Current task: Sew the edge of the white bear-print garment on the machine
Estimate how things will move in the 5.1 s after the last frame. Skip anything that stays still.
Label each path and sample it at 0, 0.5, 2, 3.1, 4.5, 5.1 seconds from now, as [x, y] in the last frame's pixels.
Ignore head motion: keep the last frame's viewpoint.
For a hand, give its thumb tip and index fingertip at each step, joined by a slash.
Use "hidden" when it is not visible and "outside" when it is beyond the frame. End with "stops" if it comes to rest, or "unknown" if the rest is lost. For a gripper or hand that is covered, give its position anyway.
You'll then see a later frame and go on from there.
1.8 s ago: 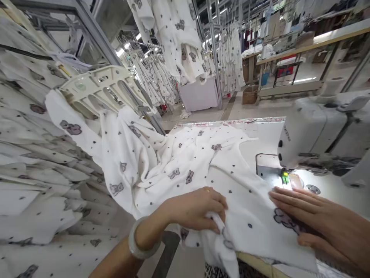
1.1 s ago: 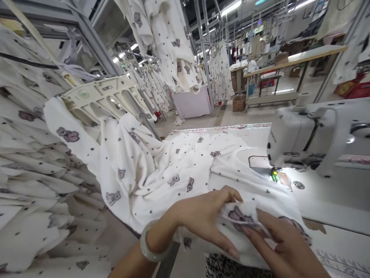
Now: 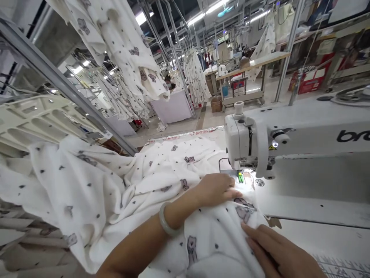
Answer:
left hand: [243, 195]/[226, 195] [243, 199]/[233, 195] [245, 209]/[245, 207] [245, 207]/[249, 208] [251, 215]/[247, 213] [241, 200]/[242, 200]

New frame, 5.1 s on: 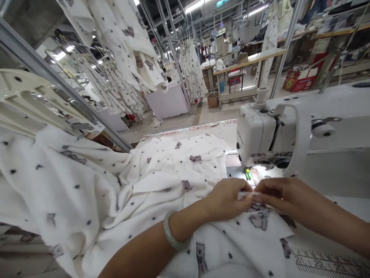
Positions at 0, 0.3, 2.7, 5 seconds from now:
white bear-print garment: [147, 197] [150, 192] [155, 194] [152, 189]
left hand: [252, 198]/[252, 198] [246, 189]/[246, 190] [244, 177]/[243, 179] [242, 178]/[244, 182]
right hand: [252, 195]/[256, 201] [251, 185]/[263, 194] unknown

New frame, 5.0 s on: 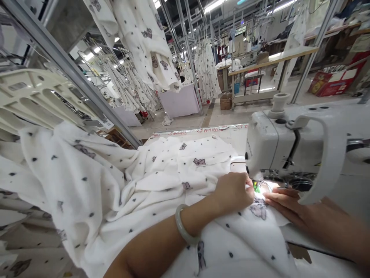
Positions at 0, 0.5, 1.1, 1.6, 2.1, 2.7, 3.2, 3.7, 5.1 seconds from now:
white bear-print garment: [153, 189] [153, 191] [152, 195] [159, 195] [154, 197] stops
left hand: [248, 192]/[251, 195] [249, 186]/[249, 186] [264, 242]/[259, 220] [265, 216]/[266, 211] [270, 238]/[267, 222] [274, 236]/[270, 227] [270, 231]/[263, 218] [271, 223]/[264, 208] [266, 218]/[259, 197]
right hand: [281, 200]/[270, 208] [286, 199]/[283, 212] outside/[264, 273] outside/[259, 277] outside outside/[268, 274] [275, 228]/[261, 211] [277, 225]/[262, 209] [280, 214]/[267, 210]

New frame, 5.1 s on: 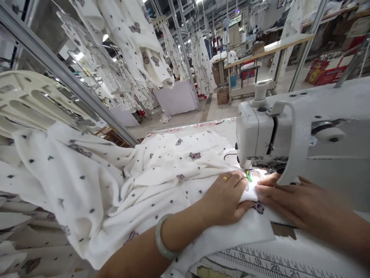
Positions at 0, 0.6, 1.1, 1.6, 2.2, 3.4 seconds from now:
left hand: [256, 203]/[250, 185] [252, 186]/[247, 195] [253, 209]/[255, 194] [253, 205]/[253, 187] [245, 196]/[246, 198] [249, 213]/[261, 204]
right hand: [268, 198]/[257, 196] [267, 226]/[251, 219] [271, 210]/[256, 203] [269, 205]/[258, 198] [276, 253]/[254, 240] [285, 260]/[264, 249]

